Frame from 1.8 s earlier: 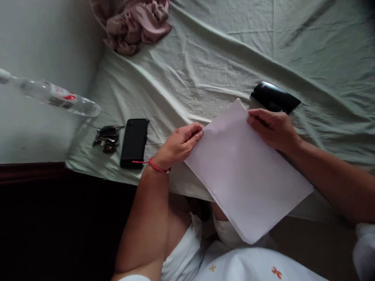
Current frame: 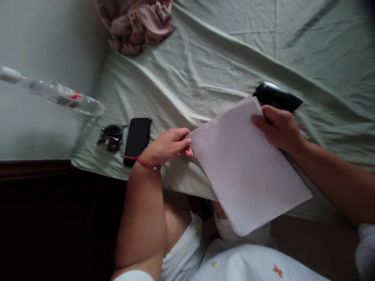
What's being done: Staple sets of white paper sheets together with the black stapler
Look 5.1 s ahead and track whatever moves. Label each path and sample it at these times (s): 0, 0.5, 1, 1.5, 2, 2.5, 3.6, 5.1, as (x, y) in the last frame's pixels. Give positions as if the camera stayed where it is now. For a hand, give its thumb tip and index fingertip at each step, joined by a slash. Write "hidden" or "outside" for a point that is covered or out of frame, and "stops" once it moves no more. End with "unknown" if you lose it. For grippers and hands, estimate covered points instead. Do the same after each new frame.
stack of white paper sheets: (248, 164) (247, 162) (248, 164) (247, 161) (249, 161) (248, 162) (244, 152) (242, 154)
left hand: (195, 141)/(195, 144) (194, 138)/(195, 138) (196, 134)/(198, 132) (194, 132)/(196, 131) (198, 131)/(198, 136) (194, 133)/(197, 135) (202, 133)/(201, 137) (195, 131)/(193, 137)
right hand: (252, 118)/(257, 124) (251, 117)/(258, 124) (254, 117)/(263, 125) (254, 114)/(257, 117) (258, 113)/(258, 118) (258, 113)/(256, 114) (260, 110)/(257, 114) (258, 113)/(257, 117)

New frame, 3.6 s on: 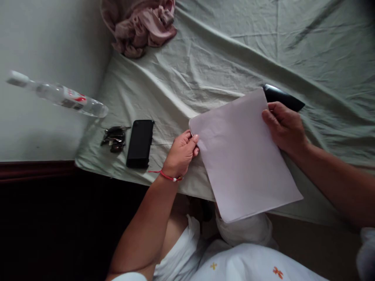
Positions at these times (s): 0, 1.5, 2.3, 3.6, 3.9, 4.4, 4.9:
left hand: (203, 134)/(202, 138) (197, 132)/(195, 138) (196, 135)/(196, 135) (198, 135)/(195, 133) (195, 135)/(195, 132) (200, 131)/(195, 129) (206, 133)/(202, 134)

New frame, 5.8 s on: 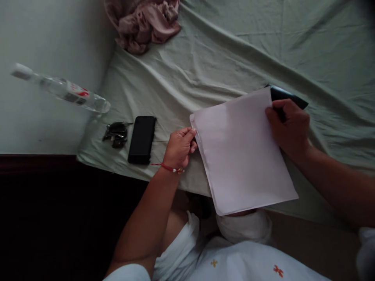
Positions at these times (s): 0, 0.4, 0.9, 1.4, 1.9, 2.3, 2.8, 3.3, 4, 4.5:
left hand: (198, 129)/(197, 135) (197, 129)/(197, 135) (202, 129)/(202, 138) (202, 130)/(202, 138) (200, 130)/(197, 137) (201, 131)/(197, 137) (201, 131)/(196, 138) (202, 130)/(200, 137) (202, 130)/(203, 137) (207, 128)/(205, 136)
right hand: (268, 110)/(266, 110) (269, 109)/(268, 110) (272, 108)/(270, 109) (271, 109)/(270, 110) (270, 109)/(269, 110) (266, 112)/(264, 108) (264, 113)/(258, 112) (266, 111)/(259, 111) (256, 126)/(249, 128) (225, 110)/(222, 111)

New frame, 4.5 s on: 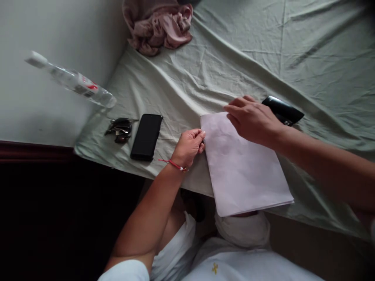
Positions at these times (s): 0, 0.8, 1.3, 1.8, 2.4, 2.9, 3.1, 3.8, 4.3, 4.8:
stack of white paper sheets: (244, 162) (243, 162) (242, 165) (243, 170) (244, 174) (241, 171) (241, 170) (244, 171) (243, 172) (232, 156)
black stapler: (284, 110) (284, 110) (284, 110) (279, 112) (214, 107) (206, 109) (205, 109) (204, 117) (207, 108) (211, 84)
left hand: (208, 132)/(206, 139) (207, 131)/(206, 139) (206, 132)/(205, 138) (206, 135)/(205, 141) (208, 136)/(208, 142) (205, 137)/(203, 140) (205, 137)/(200, 138) (207, 137)/(204, 140) (207, 136)/(206, 142) (195, 126)/(190, 130)
right hand: (227, 115)/(224, 117) (207, 116)/(208, 122) (208, 116)/(207, 121) (268, 106)/(278, 104) (204, 99)/(206, 87) (195, 104)/(201, 104) (197, 105)/(201, 105) (199, 103)/(199, 98) (200, 94)/(203, 93) (240, 77)/(236, 75)

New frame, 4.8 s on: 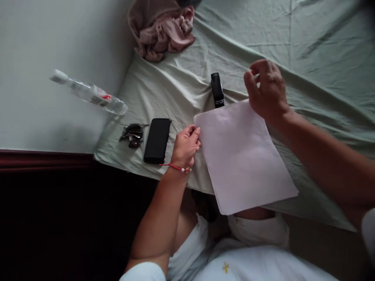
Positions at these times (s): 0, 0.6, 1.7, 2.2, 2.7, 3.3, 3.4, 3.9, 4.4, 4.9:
stack of white paper sheets: (243, 156) (235, 146) (245, 154) (246, 148) (245, 137) stops
left hand: (203, 127)/(198, 132) (195, 124)/(190, 130) (192, 134)/(188, 129) (190, 125)/(186, 124) (184, 121)/(184, 121) (188, 125)/(187, 121) (192, 127)/(186, 121) (193, 125)/(186, 121) (194, 123)/(192, 117) (195, 124)/(195, 117)
right hand: (247, 75)/(242, 73) (236, 109)/(237, 96) (238, 111)/(245, 114) (244, 107)/(247, 105) (252, 98)/(254, 99) (251, 99)/(250, 102) (250, 100)/(249, 100) unknown

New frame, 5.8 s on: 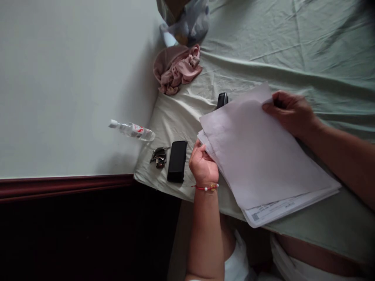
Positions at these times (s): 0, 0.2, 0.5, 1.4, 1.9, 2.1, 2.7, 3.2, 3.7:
stack of white paper sheets: (262, 154) (263, 152) (262, 154) (261, 153) (262, 154) (262, 154) (261, 158) (264, 161) (264, 160)

